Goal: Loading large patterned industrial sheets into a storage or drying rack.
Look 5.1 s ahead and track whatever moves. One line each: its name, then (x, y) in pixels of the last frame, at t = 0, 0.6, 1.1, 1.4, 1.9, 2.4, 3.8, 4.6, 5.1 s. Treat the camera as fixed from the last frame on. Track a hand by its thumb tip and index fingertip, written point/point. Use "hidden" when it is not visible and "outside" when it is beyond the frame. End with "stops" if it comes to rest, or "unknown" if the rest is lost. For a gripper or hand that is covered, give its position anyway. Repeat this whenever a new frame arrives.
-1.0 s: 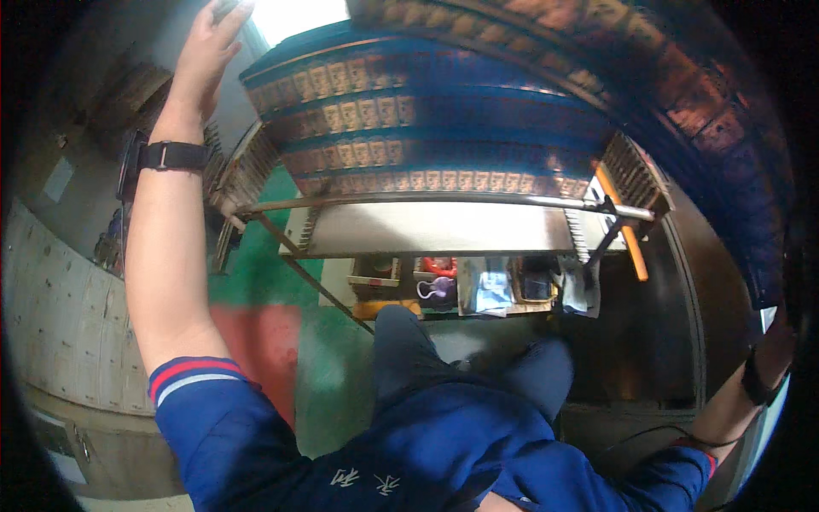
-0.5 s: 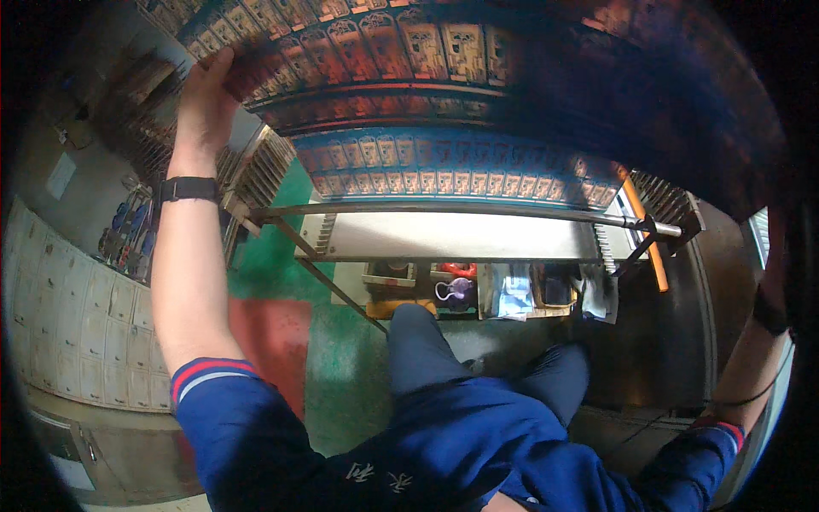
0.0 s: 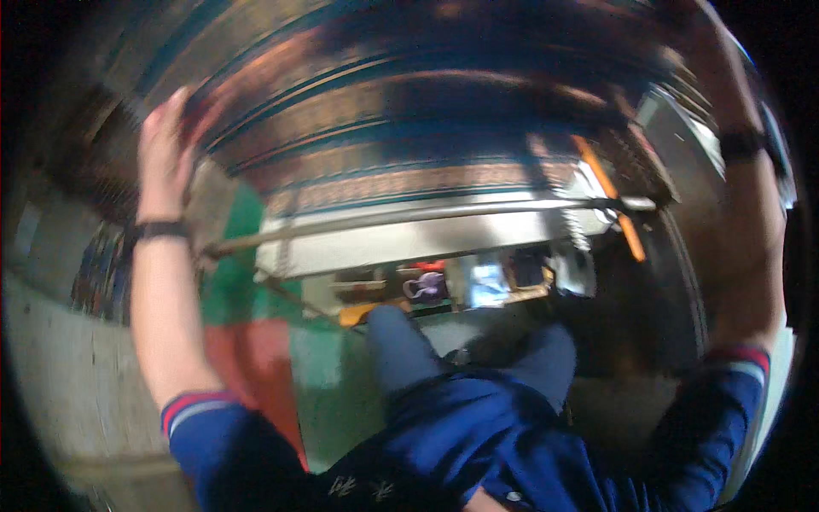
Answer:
blue sheet with copper pattern: (422, 83) (417, 76) (422, 83) (428, 86) (427, 92) (400, 105) (437, 110) stops
left hand: (180, 94)/(196, 88) (172, 113)/(176, 112) (176, 109)/(176, 116) (181, 103)/(179, 114) (166, 108)/(167, 118) (192, 105)/(196, 103) (227, 90)/(229, 79) (365, 188)/(382, 163) (270, 44)/(264, 21)

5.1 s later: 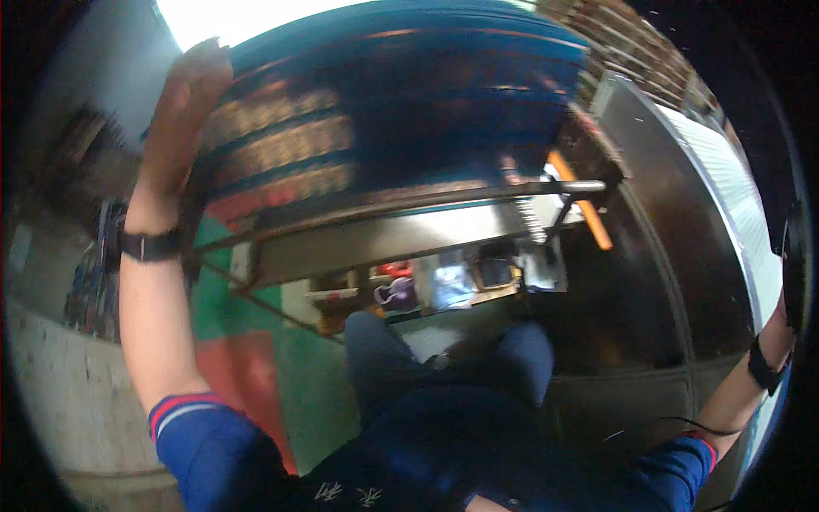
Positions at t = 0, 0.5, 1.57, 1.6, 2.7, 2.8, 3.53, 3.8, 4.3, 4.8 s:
blue sheet with copper pattern: (749, 227) (378, 90) (396, 127) (392, 130) (389, 101) (377, 102) (382, 97) stops
left hand: (223, 69)/(221, 47) (170, 145)/(168, 138) (146, 167)/(145, 162) (141, 168)/(138, 163) (416, 167)/(410, 159) (459, 166)/(449, 155) (517, 158)/(499, 155) (516, 156)/(497, 153) (509, 158)/(499, 150) (501, 155)/(495, 139)

